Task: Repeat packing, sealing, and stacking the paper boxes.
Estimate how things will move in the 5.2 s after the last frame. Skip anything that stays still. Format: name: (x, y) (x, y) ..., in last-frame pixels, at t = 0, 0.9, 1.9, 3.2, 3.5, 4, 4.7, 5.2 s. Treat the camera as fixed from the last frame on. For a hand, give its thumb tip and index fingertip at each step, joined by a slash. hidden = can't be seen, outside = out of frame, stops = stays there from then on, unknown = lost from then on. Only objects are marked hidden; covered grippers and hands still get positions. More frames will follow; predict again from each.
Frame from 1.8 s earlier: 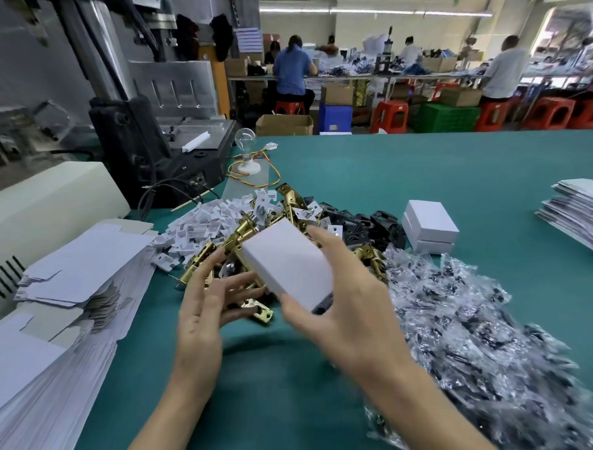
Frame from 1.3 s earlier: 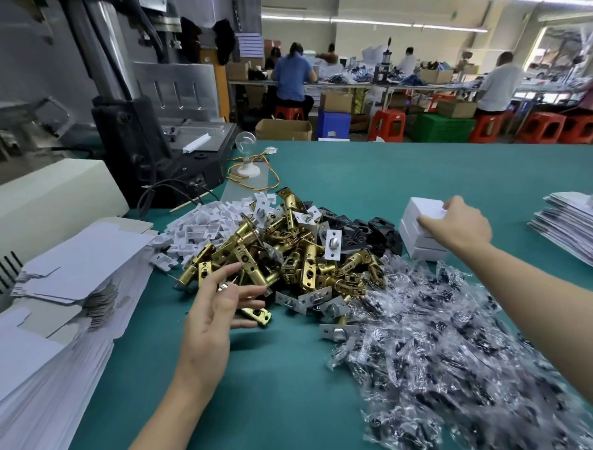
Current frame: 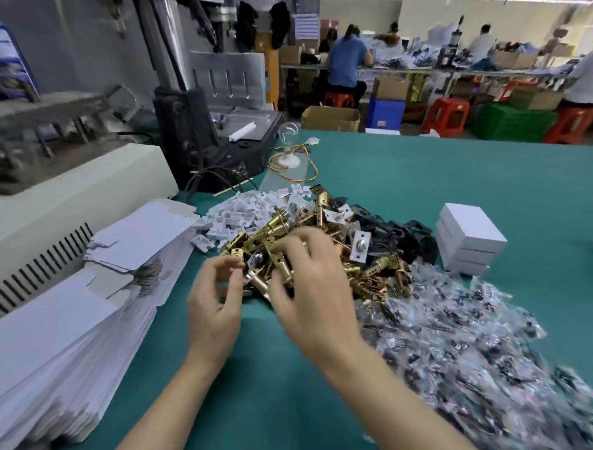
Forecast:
white folding carton: (144, 234) (182, 156) (278, 291) (268, 293) (285, 297) (283, 292) (277, 321) (284, 324)
left hand: (240, 269)/(244, 259) (151, 184)/(167, 155) (258, 273)/(281, 241) (258, 260)/(272, 261) (278, 278)/(284, 276) (266, 272)/(265, 236) (263, 266)/(278, 275) (272, 272)/(258, 229)
right hand: (280, 273)/(280, 251) (255, 330)/(253, 310) (289, 299)/(298, 284) (277, 274)/(270, 272) (299, 281)/(292, 267) (302, 278)/(327, 240) (299, 282)/(298, 279) (301, 281)/(301, 279)

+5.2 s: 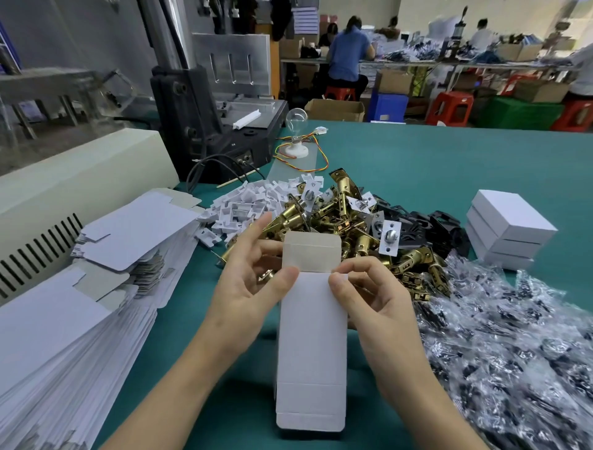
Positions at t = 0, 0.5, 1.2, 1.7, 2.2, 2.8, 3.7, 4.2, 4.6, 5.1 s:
white folding carton: (312, 329) (317, 337) (319, 351) (306, 348) (310, 352) (317, 354) (334, 353) (325, 363) (257, 318) (284, 276)
left hand: (297, 268)/(277, 216) (296, 274)/(294, 252) (301, 270)/(310, 277) (285, 263)/(303, 257) (291, 270)/(298, 272) (291, 272)/(303, 276) (302, 278)/(318, 263) (292, 284)/(309, 279) (268, 275)/(279, 279) (282, 306)/(284, 270)
right hand: (333, 277)/(332, 276) (333, 277)/(330, 274) (325, 286)/(326, 275) (308, 298)/(315, 259) (308, 300)/(312, 277) (317, 294)/(322, 261) (337, 280)/(338, 263) (325, 288)/(325, 275) (298, 317)/(296, 268) (307, 298)/(314, 280)

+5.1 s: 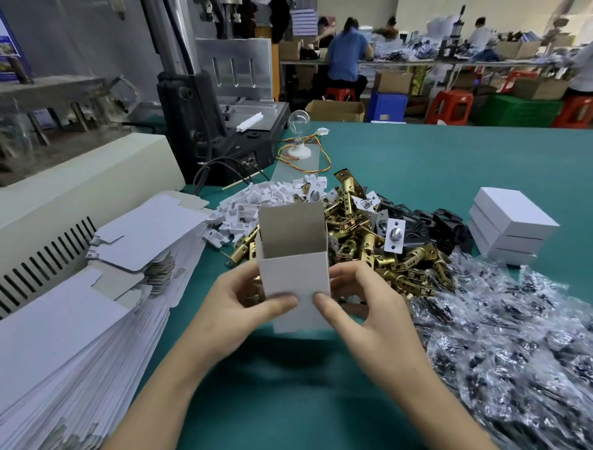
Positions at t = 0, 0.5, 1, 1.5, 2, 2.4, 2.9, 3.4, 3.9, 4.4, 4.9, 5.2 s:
white folding carton: (295, 274) (314, 309) (315, 310) (316, 302) (315, 308) (318, 311) (317, 311) (323, 307) (324, 303) (318, 305) (324, 301) (326, 301)
brass door latch: hidden hidden (409, 266) (358, 231) (316, 264) hidden hidden hidden hidden hidden hidden hidden
left hand: (293, 302)/(294, 268) (313, 338)/(315, 301) (314, 335)/(315, 300) (314, 327)/(316, 290) (318, 330)/(317, 292) (318, 330)/(318, 301) (317, 330)/(320, 301) (321, 334)/(321, 303) (322, 332)/(321, 301) stops
right hand: (316, 294)/(323, 277) (394, 271)/(401, 246) (404, 255)/(413, 249) (398, 211)/(387, 217) (320, 237)/(326, 231) (306, 278)/(321, 262) (306, 253)/(315, 258) (286, 180)/(280, 187) (280, 207)/(281, 200) (289, 198)/(289, 202) (287, 196)/(271, 198) (255, 171)/(247, 168)

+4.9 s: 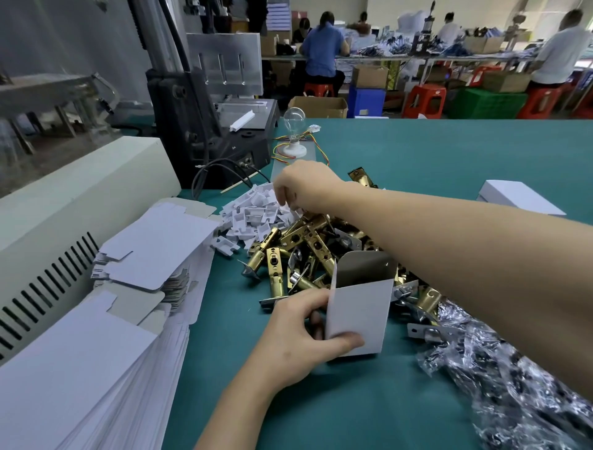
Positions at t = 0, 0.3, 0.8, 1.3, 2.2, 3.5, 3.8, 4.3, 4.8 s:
small white plastic piece: hidden (273, 191) (366, 260) hidden hidden hidden hidden hidden hidden
black lock plate: hidden hidden hidden hidden (426, 221) (346, 275) hidden hidden hidden
small clear bag of screws: hidden hidden hidden hidden hidden (446, 359) (446, 359) (444, 360) (386, 227)
left hand: (358, 335)/(358, 301) (359, 337)/(359, 302) (361, 329)/(357, 295) (363, 327)/(358, 295) (362, 327)/(358, 290) (361, 326)/(353, 290) stops
right hand: (300, 197)/(284, 200) (270, 173)/(261, 171) (377, 247)/(377, 238) (363, 241)/(350, 239) (416, 240)/(423, 221) (356, 271)/(335, 263) (365, 246)/(348, 242) (438, 382)/(420, 348) (399, 234)/(400, 238)

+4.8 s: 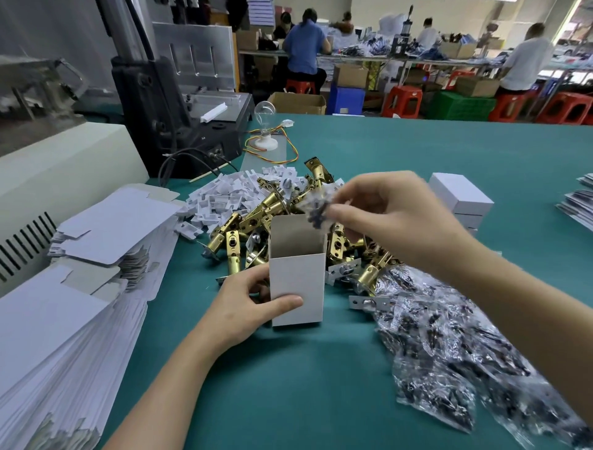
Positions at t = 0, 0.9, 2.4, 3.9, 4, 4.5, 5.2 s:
white folding carton: (297, 276) (292, 283) (315, 280) (307, 285) stops
left hand: (302, 296)/(298, 266) (291, 270)/(262, 226) (278, 264)/(276, 229) (281, 257)/(294, 255) (279, 257)/(293, 254) (286, 265)/(296, 253) (290, 271)/(301, 260)
right hand: (328, 210)/(329, 214) (273, 246)/(285, 252) (326, 264)/(319, 260) (325, 258)/(312, 248) (323, 260)/(312, 250) (318, 265)/(309, 258) (315, 273)/(311, 263)

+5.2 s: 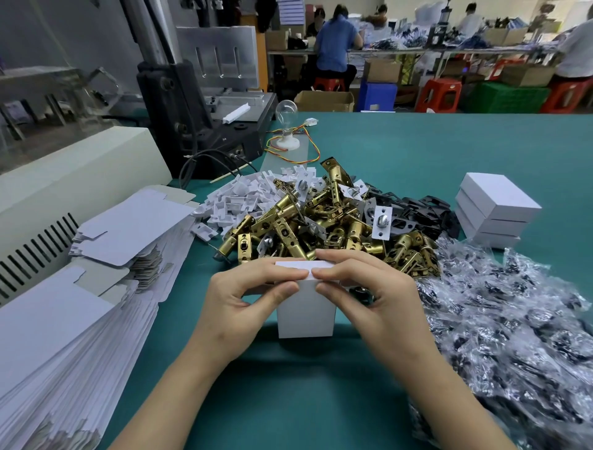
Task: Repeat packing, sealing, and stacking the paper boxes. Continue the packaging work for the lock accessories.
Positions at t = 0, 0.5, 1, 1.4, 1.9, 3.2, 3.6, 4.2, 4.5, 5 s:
white folding carton: (306, 302) (298, 282) (373, 190) (496, 161) (498, 175) (505, 180) stops
flat white carton blank: (135, 225) (135, 225) (135, 225) (135, 225) (135, 225) (122, 221) (128, 224) (261, 258) (269, 277) (284, 299)
left hand: (294, 281)/(307, 269) (286, 270)/(276, 246) (262, 245)/(276, 240) (274, 259)/(289, 261) (286, 265)/(297, 269) unknown
right hand: (322, 284)/(319, 273) (275, 324)/(309, 256) (362, 221)/(391, 171) (488, 173)/(515, 158) (484, 193)/(522, 175) (180, 234)/(152, 230) (174, 240)/(144, 234) (290, 243)/(281, 245) (322, 284)/(289, 276) (302, 274)/(306, 249)

